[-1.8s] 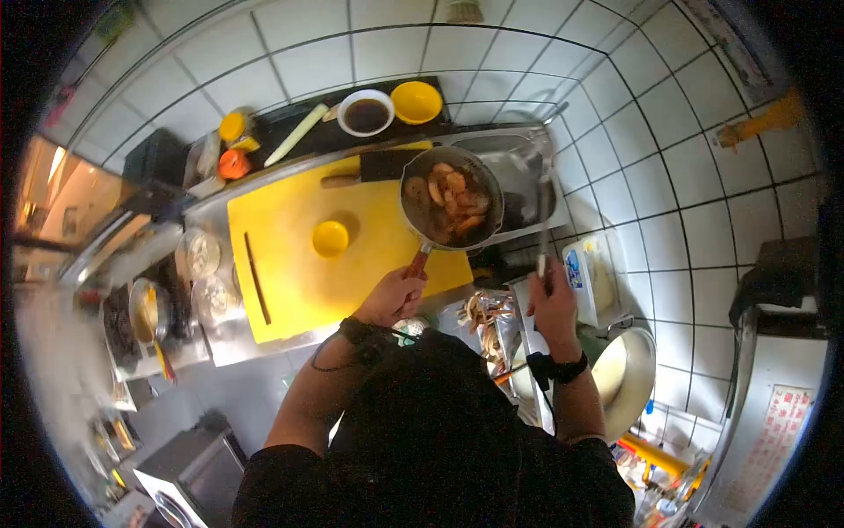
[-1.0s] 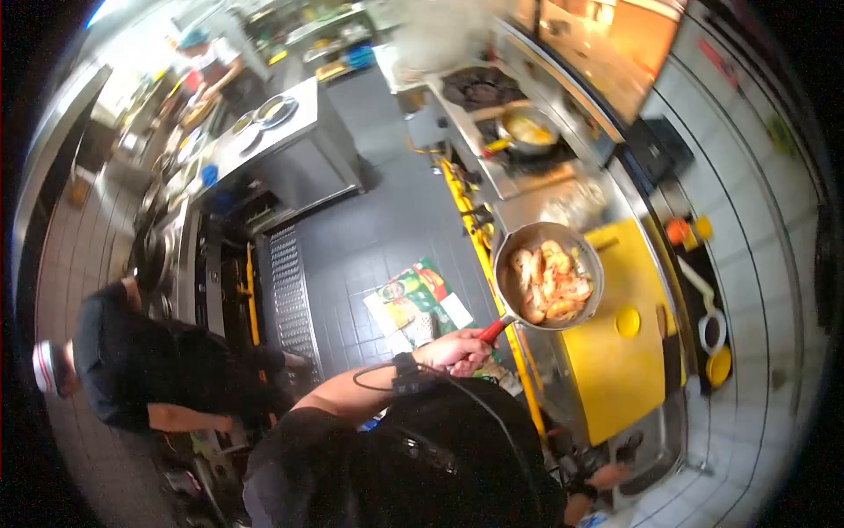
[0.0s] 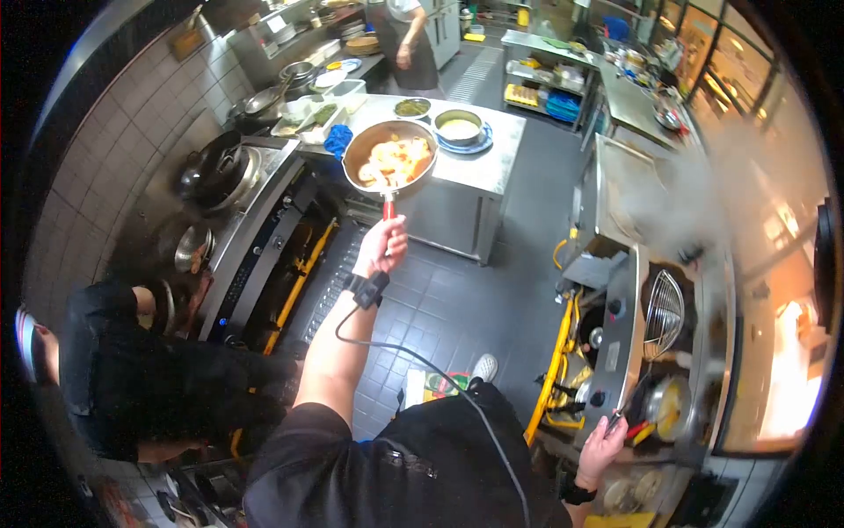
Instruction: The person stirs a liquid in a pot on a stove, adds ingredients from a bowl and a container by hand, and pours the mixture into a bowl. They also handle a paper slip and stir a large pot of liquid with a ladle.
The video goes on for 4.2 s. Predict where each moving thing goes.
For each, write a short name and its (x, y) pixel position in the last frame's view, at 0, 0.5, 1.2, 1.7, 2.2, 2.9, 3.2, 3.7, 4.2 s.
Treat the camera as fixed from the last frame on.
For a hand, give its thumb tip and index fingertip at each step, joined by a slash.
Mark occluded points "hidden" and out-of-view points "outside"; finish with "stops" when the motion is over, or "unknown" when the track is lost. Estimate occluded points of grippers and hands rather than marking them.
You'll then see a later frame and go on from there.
red-handled saucepan of shrimp: (390, 157) (353, 110) (358, 101) (366, 103) stops
wire skimmer: (663, 310) (581, 149) (495, 96) (498, 104) (642, 220) outside hidden hidden hidden
left hand: (402, 218)/(394, 227) (369, 143)/(365, 149) (362, 131)/(364, 133) (350, 126)/(337, 126) (468, 241)/(471, 244) (553, 482)/(556, 484) outside outside outside
right hand: (606, 420)/(617, 413) (585, 261)/(592, 256) (496, 178)/(506, 177) (494, 195)/(500, 195) (529, 339)/(535, 333) outside outside unknown

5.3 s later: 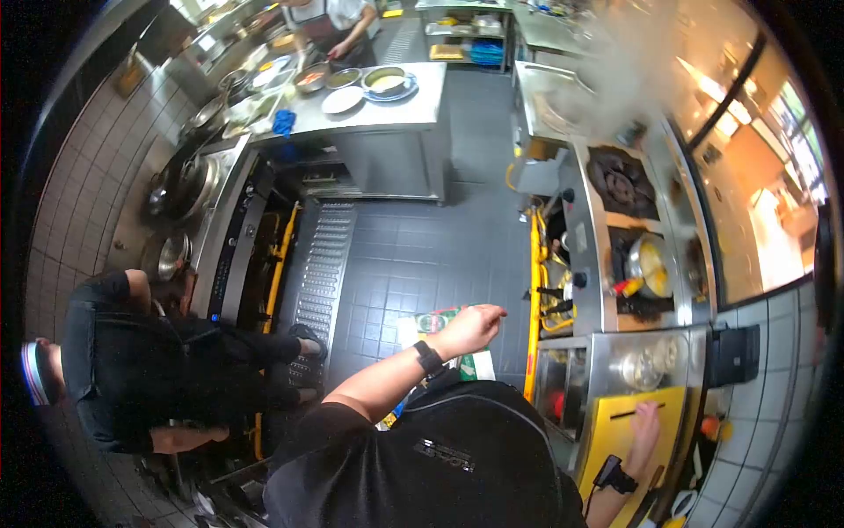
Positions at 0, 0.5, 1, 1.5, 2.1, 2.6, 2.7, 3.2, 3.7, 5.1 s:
yellow-handled metal ladle: (641, 281) (641, 281) (641, 281) (648, 276) (647, 257) (647, 267) (652, 258) (654, 262) (650, 250) (656, 262)
left hand: (498, 323)/(503, 315) (485, 281)/(491, 275) (581, 264)/(593, 255) (622, 287)/(639, 289) (626, 264)/(633, 264) (626, 277)/(627, 276) (633, 268)/(633, 267) (634, 274)/(634, 273) (637, 267)/(636, 265) (640, 265)/(648, 268)
right hand: (651, 411)/(646, 406) (578, 366)/(575, 365) (589, 349)/(581, 351) (623, 324)/(611, 316) (626, 288)/(616, 283) (625, 288)/(613, 287) (626, 291)/(614, 289) (627, 290)/(617, 288) (621, 297)/(612, 295) (627, 298)/(615, 301)

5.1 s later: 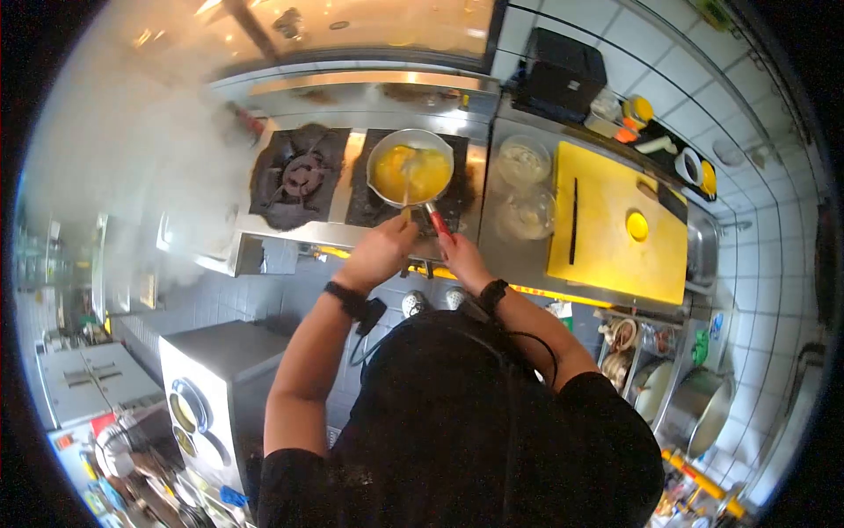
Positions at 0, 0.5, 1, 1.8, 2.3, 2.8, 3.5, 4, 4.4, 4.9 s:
yellow-handled metal ladle: (406, 201) (403, 189) (423, 201) (450, 191) (451, 192) (441, 196) stops
nearly empty clear plastic container: (527, 214) (527, 214) (529, 212) (611, 169) stops
clear plastic container of white pieces: (524, 162) (524, 162) (524, 162) (524, 162) (523, 164) (523, 211) (517, 216) stops
left hand: (407, 243)/(413, 230) (408, 232)/(410, 224) (432, 250)/(437, 236) (480, 249)/(473, 226) (470, 247)/(473, 224) (475, 248)/(465, 224) (442, 247)/(426, 220) (480, 211)/(474, 190) (508, 169)/(521, 177) (454, 156)/(461, 156)
right hand: (441, 236)/(441, 249) (457, 239)/(454, 250) (532, 241)/(543, 233) (608, 191)/(617, 182) (539, 188)/(542, 179) (541, 235)/(545, 226) (519, 221)/(512, 219) (532, 200)/(528, 202) (521, 176)/(516, 175) (462, 163)/(460, 159)

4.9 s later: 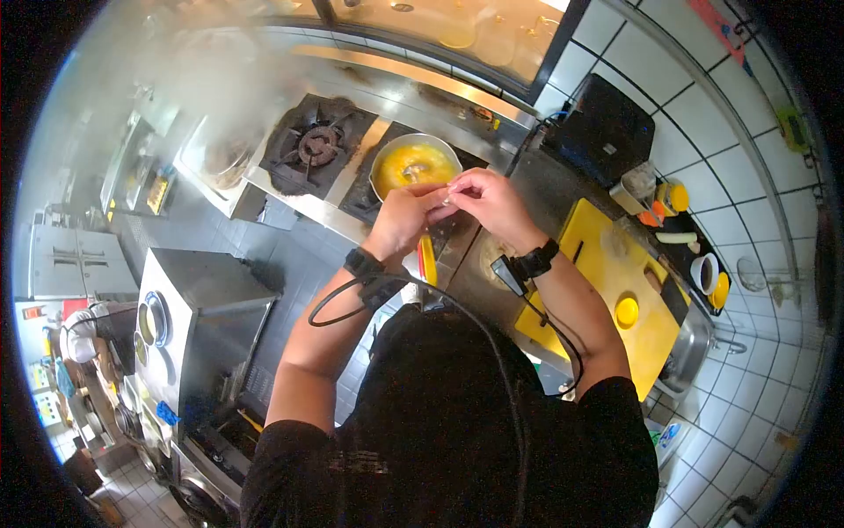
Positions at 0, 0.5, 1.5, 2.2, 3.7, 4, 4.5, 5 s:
left hand: (445, 187)/(456, 188) (410, 166)/(414, 162) (405, 161)/(411, 158) (399, 157)/(399, 151) (392, 165)/(400, 145) (399, 175)/(405, 156) (453, 213)/(457, 197) (445, 185)/(455, 182)
right hand: (452, 197)/(453, 191) (415, 165)/(413, 160) (410, 156)/(407, 151) (412, 157)/(406, 153) (502, 266)/(504, 267) (500, 268)/(502, 267) (504, 247)/(503, 245) (450, 186)/(443, 182)

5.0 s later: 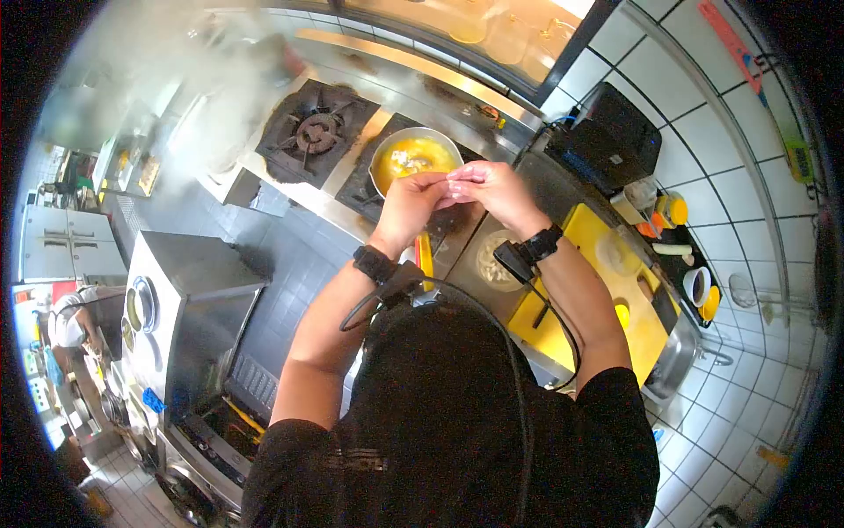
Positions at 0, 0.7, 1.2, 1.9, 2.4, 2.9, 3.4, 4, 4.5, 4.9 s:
left hand: (451, 184)/(460, 181) (412, 157)/(410, 154) (417, 155)/(414, 150) (402, 164)/(404, 155) (387, 177)/(396, 160) (387, 186)/(391, 173) (400, 205)/(406, 192) (474, 223)/(474, 208) (415, 175)/(415, 166) (399, 176)/(397, 166)
right hand: (455, 186)/(448, 181) (419, 155)/(412, 149) (422, 149)/(419, 146) (417, 160)/(410, 155) (496, 218)/(496, 219) (486, 270)/(491, 263) (510, 261)/(506, 260) (485, 215)/(476, 205) (428, 171)/(414, 157) (422, 161)/(412, 153)

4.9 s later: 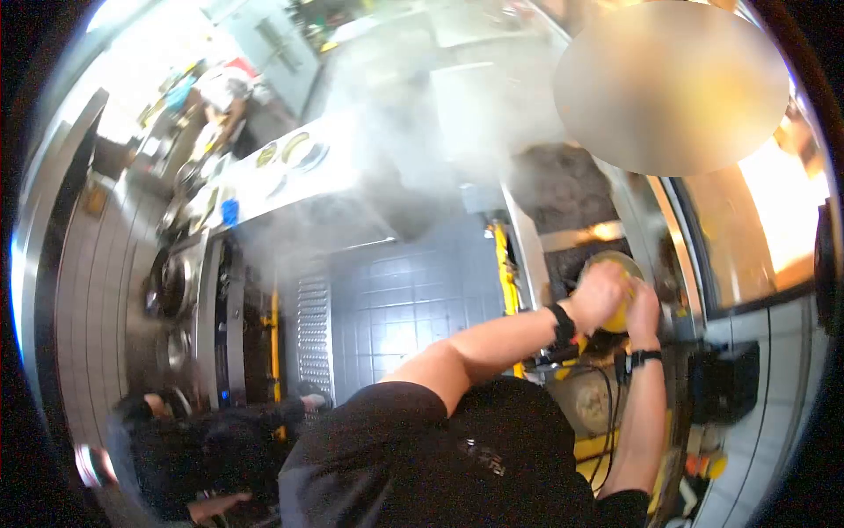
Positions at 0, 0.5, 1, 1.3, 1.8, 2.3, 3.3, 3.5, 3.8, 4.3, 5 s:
yellow-handled metal ladle: (594, 329) (594, 329) (594, 329) (594, 329) (596, 329) (602, 325) (608, 316) (604, 328) (610, 334) (611, 328) (612, 327)
clear plastic container of white pieces: (595, 403) (595, 403) (595, 403) (595, 403) (595, 403) (607, 400) (647, 393) stops
small yellow bowl: (615, 507) (615, 507) (615, 507) (615, 507) (615, 507) (615, 507) (615, 507) (614, 511) (610, 510) outside outside
left hand: (620, 294)/(625, 286) (600, 297)/(606, 281) (593, 306)/(603, 294) (607, 335)/(616, 326) (577, 345)/(584, 335) (569, 352)/(589, 349) (585, 336)/(599, 332) (577, 347)/(593, 343) (577, 347)/(593, 346) (587, 348)/(604, 341) (585, 350)/(601, 345)
right hand: (629, 293)/(629, 282) (588, 407)/(590, 402) (596, 406)/(596, 399) (610, 407)/(607, 403) (604, 409)/(605, 408) (622, 413)/(621, 416) (598, 494)/(599, 498) (599, 508)/(602, 513) (595, 508)/(600, 513) outside (644, 492)/(656, 494)

